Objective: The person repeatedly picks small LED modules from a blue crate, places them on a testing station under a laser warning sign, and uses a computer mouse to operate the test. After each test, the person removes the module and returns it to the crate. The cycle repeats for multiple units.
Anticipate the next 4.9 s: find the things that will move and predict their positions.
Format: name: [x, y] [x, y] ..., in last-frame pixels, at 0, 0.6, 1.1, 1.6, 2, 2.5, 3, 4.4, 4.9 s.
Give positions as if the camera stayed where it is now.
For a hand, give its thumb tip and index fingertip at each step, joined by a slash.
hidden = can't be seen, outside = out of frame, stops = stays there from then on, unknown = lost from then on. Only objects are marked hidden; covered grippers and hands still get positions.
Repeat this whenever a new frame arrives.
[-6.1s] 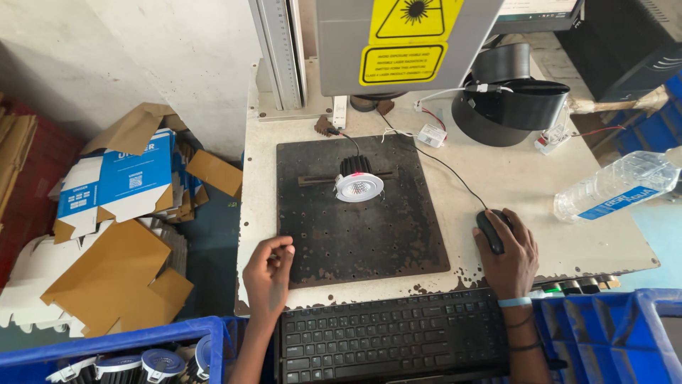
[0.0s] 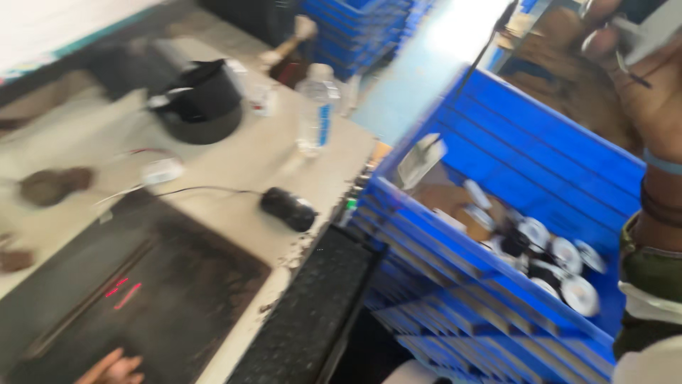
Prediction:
white LED downlight module with black heatsink: [643, 37] [122, 123] [109, 276] [117, 278] [122, 282] stops
left hand: [112, 352]/[108, 343] [138, 342]/[137, 329] [124, 291]/[104, 291] [134, 299]/[95, 292] [136, 302]/[107, 296] [139, 303]/[114, 298] [140, 302]/[115, 298] [138, 302]/[111, 297] [136, 301]/[103, 296]
right hand: [669, 4]/outside [118, 135]/[105, 96] [138, 275]/[125, 243] [146, 280]/[138, 250] [147, 284]/[140, 254] [149, 284]/[140, 255] [151, 281]/[143, 256] [153, 281]/[148, 260] [149, 284]/[141, 258]

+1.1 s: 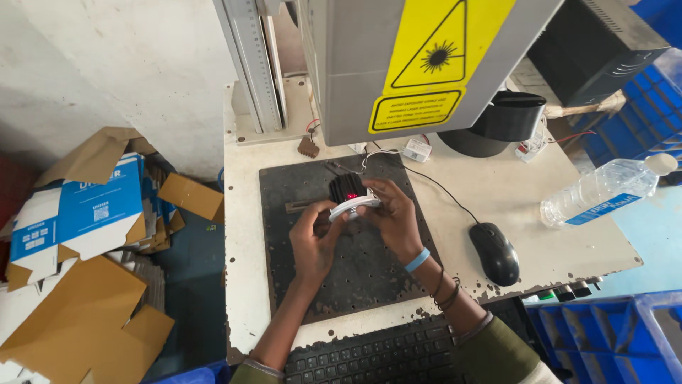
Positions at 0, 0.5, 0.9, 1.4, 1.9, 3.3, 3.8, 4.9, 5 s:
left hand: [346, 215]/[336, 205] [343, 223]/[330, 201] [341, 226]/[330, 208] [341, 229]/[331, 213] [341, 228]/[332, 213] [343, 227]/[331, 211] [342, 226]/[329, 206] [278, 276]/[248, 253] [260, 286]/[235, 267]
right hand: [357, 211]/[365, 184] [357, 217]/[367, 194] [356, 221]/[366, 197] [357, 222]/[366, 199] [359, 220]/[366, 200] [358, 222]/[365, 205] [356, 222]/[365, 201] [436, 334]/[443, 323] [437, 361]/[445, 341]

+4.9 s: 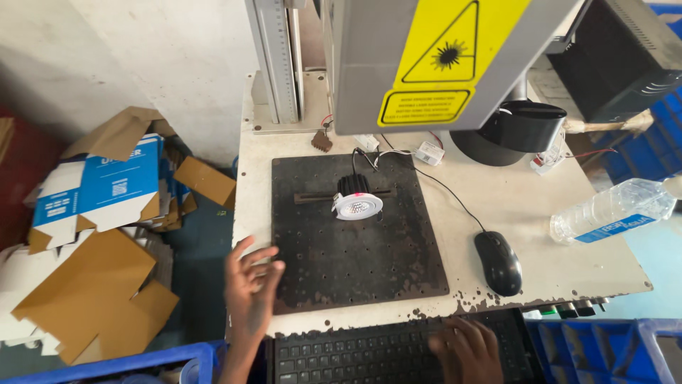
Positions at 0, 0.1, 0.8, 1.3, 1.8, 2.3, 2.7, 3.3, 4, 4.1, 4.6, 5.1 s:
black wired computer mouse: [498, 262] [498, 262] [498, 262] [498, 262] [496, 259] [493, 253] [489, 254] [492, 251] [491, 251] [491, 251] [490, 252] [485, 248]
left hand: [282, 264]/[256, 239] [264, 272]/[242, 251] [273, 275]/[255, 257] [273, 276]/[256, 258] [276, 275]/[263, 256] [278, 276]/[269, 262] [276, 275]/[270, 265] [277, 276]/[273, 266] [278, 276]/[275, 268] [279, 277]/[276, 268] [278, 276]/[275, 268] [360, 206]/[340, 149]
right hand: [432, 337]/[439, 326] [430, 364]/[441, 345] [420, 369]/[430, 354] [428, 370]/[438, 362] [475, 264]/[491, 248] [470, 250]/[485, 232] [473, 257]/[484, 232] [473, 254]/[486, 233] [473, 254]/[484, 234] [473, 254]/[483, 234] [473, 254]/[483, 234] [468, 250]/[478, 230]

